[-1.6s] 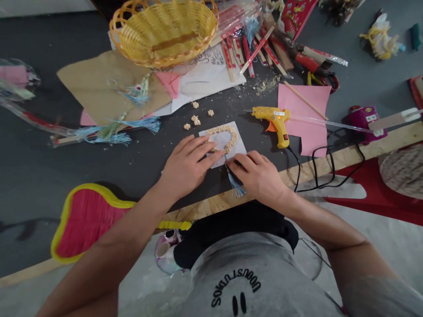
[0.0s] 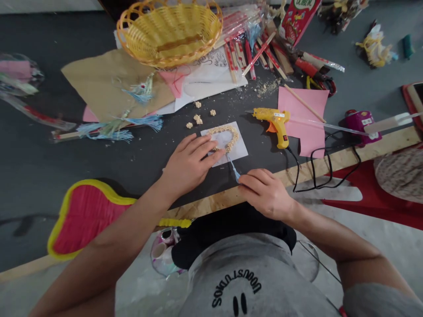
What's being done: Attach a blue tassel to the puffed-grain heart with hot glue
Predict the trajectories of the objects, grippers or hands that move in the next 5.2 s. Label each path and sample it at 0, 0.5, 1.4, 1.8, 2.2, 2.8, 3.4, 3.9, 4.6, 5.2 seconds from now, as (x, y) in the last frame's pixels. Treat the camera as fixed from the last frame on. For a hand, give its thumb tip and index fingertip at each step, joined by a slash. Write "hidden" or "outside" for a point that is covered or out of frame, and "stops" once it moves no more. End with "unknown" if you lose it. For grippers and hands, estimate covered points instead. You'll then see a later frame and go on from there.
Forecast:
blue tassel: (237, 175) (236, 188) (236, 188) (236, 188) (232, 190) (232, 189) (232, 189) (232, 189) (232, 191) (228, 177)
left hand: (210, 159)/(224, 153) (210, 159)/(225, 153) (221, 168)/(228, 166) (219, 174)/(229, 172) (216, 174)/(229, 171) (216, 173)/(230, 170) (210, 174)/(219, 168) (213, 178)/(223, 170) (224, 194)/(232, 182) (222, 200)/(231, 187)
right hand: (242, 188)/(240, 191) (238, 212)/(244, 209) (246, 155)/(228, 148) (245, 154)/(228, 147) (230, 201)/(229, 187) (245, 202)/(256, 203) (235, 148)/(228, 148) (234, 149)/(224, 150) (240, 165)/(229, 163) (236, 160)/(228, 158)

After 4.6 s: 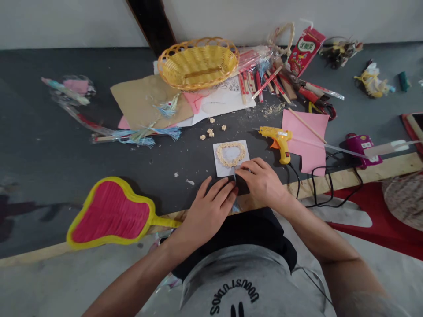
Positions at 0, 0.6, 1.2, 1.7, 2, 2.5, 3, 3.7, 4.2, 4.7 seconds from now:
blue tassel: (235, 199) (233, 186) (232, 191) stops
thin wooden stick: (307, 126) (307, 126) (307, 126) (307, 126) (307, 126) (307, 126) (307, 126) (307, 126) (330, 88) (318, 86)
left hand: (228, 201)/(236, 191) (225, 207)/(235, 196) (223, 222)/(236, 211) (206, 209)/(208, 210) (193, 173)/(189, 178) (208, 134)/(212, 126) (216, 117)/(216, 113) (222, 122)/(221, 112) (230, 125)/(224, 111) (242, 100)/(247, 88)
right hand: (245, 175)/(234, 173) (241, 171)/(234, 168) (242, 172)/(234, 169) (243, 169)/(244, 172) (257, 166)/(266, 179) (267, 170)/(276, 185) (299, 157)/(303, 171) (305, 124)/(305, 124) (320, 99)/(317, 103) (305, 96)/(308, 102)

